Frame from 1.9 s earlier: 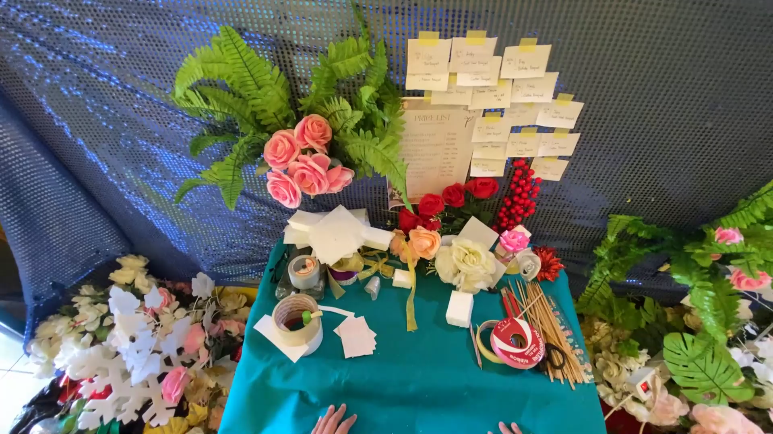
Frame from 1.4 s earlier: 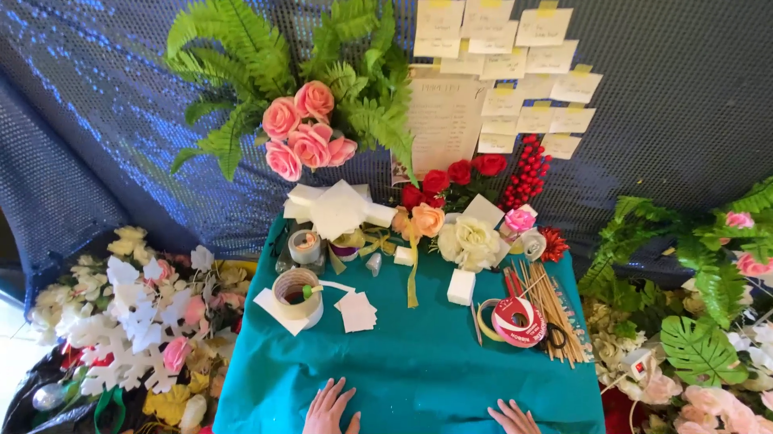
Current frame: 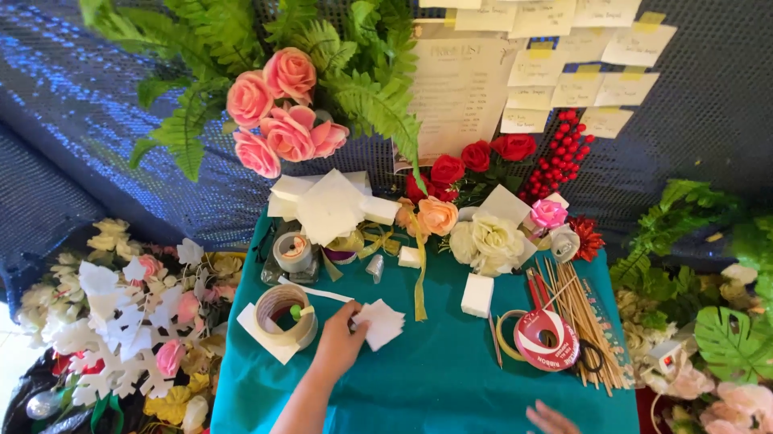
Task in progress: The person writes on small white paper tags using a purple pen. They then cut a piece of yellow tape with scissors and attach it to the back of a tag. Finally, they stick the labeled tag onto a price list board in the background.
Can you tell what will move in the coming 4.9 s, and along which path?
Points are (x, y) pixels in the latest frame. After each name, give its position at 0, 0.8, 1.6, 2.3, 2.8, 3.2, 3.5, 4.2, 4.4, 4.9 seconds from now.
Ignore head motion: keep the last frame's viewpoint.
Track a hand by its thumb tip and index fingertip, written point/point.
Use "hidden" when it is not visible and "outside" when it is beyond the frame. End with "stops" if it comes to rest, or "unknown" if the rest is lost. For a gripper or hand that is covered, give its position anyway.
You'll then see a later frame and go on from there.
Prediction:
stack of white paper tags: (379, 323) (412, 337) (411, 335) (416, 331) (418, 333) (419, 332) (418, 331) (419, 331) (419, 331) (423, 322)
gold ribbon strip: (420, 282) (419, 276) (414, 227) (384, 281) stops
left hand: (366, 321)/(364, 312) (401, 343)/(403, 338) (399, 341)/(403, 338) (404, 337)/(403, 326) (401, 341)/(401, 324) (399, 342)/(405, 329) (399, 336)/(403, 330) (400, 335)/(406, 332) (400, 336)/(406, 330) (403, 337)/(399, 316)
right hand: outside/(525, 406) (404, 294)/(412, 287) (390, 289)/(390, 273) (429, 335)/(425, 319) (436, 339)/(431, 315) (436, 339)/(429, 322) (438, 336)/(429, 328) (437, 335)/(429, 328) (436, 336)/(429, 329) (443, 331)/(445, 310)

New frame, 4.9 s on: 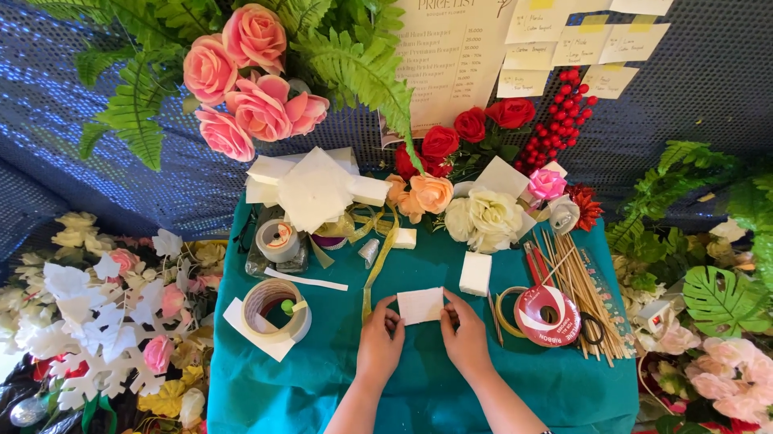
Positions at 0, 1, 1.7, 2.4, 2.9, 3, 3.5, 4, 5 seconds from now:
larger white foam block: (476, 274) (476, 274) (460, 279) (457, 280) (452, 278) (453, 277) (449, 288) (437, 244) (415, 227)
left hand: (401, 322)/(396, 300) (435, 342)/(429, 312) stops
right hand: (442, 313)/(443, 290) (448, 313)/(447, 294) (437, 316)/(438, 293) (445, 308)/(459, 272) (459, 290)/(464, 260) (458, 292)/(466, 257) (452, 300)/(450, 281) (436, 257)/(446, 241) (401, 250)/(404, 233)

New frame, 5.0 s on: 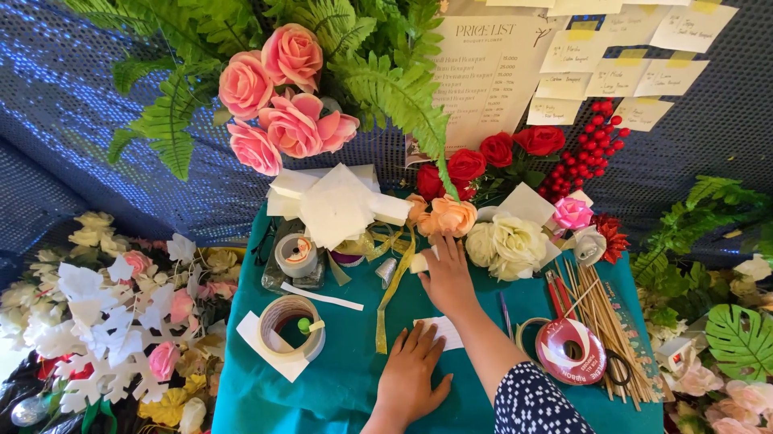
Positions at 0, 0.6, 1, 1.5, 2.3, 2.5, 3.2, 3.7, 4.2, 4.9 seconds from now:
small white foam block: (418, 263) (423, 278) (445, 270) (442, 268) (417, 253) stops
purple pen: (505, 315) (505, 315) (505, 315) (505, 315) (505, 315) (505, 315) (505, 315) (505, 315) (538, 317) (541, 366)
left hand: (454, 374)/(445, 338) (453, 374)/(444, 338) (455, 374)/(446, 338) (455, 374)/(445, 338) (455, 375)/(447, 337) (454, 374)/(446, 338) (453, 374)/(445, 339) (447, 369)/(440, 329) (434, 356)/(421, 319) (435, 355)/(420, 319)
right hand: (421, 273)/(424, 255) (428, 287)/(424, 271) (450, 259)/(461, 236) (449, 271)/(455, 241) (433, 261)/(436, 234) (434, 260)/(432, 234) (436, 264)/(440, 234) (506, 331)/(519, 330) (510, 308)/(509, 312) (488, 354)/(489, 344)

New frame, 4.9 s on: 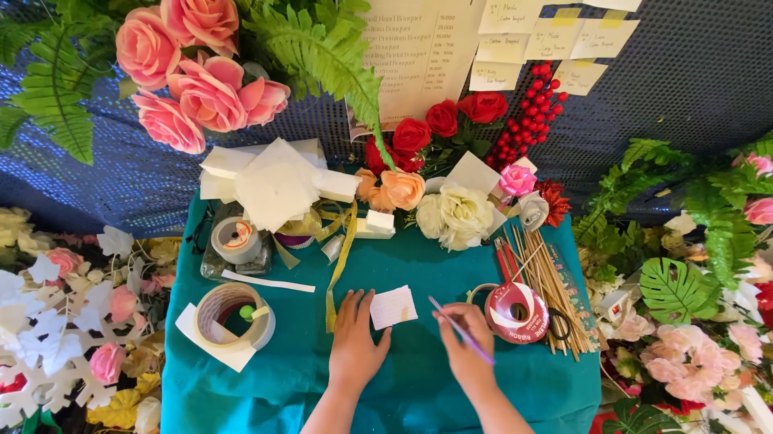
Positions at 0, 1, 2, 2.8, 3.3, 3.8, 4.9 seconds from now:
purple pen: (461, 332) (431, 317) (434, 315) (438, 314) (426, 316) (444, 301) (427, 283)
left hand: (389, 329)/(372, 294) (385, 327)/(373, 309) (385, 328)/(372, 308) (383, 329)/(377, 325) (391, 341)/(382, 335) (391, 342)/(387, 320) (391, 342)/(388, 325)
right hand: (438, 322)/(438, 313) (417, 314)/(415, 305) (422, 315)/(419, 303) (419, 310)/(420, 303) (411, 318)/(410, 307) (443, 294)/(423, 287) (407, 275)/(401, 271)

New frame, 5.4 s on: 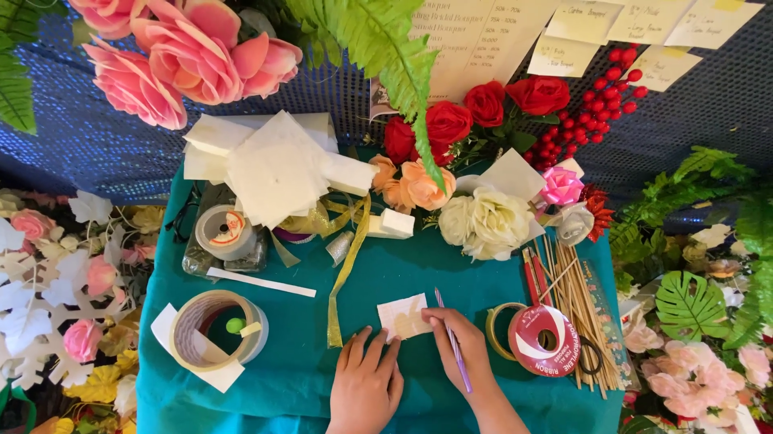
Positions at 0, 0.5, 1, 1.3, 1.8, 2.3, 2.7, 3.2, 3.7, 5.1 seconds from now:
purple pen: (453, 340) (454, 340) (468, 336) (483, 344) (441, 327) (445, 324) (434, 333) stops
right hand: (431, 322)/(423, 314) (432, 320)/(422, 315) (447, 314)/(437, 305) (464, 313)/(444, 294) (390, 311)/(402, 310) (394, 305)/(409, 319) (389, 310)/(402, 327) stops

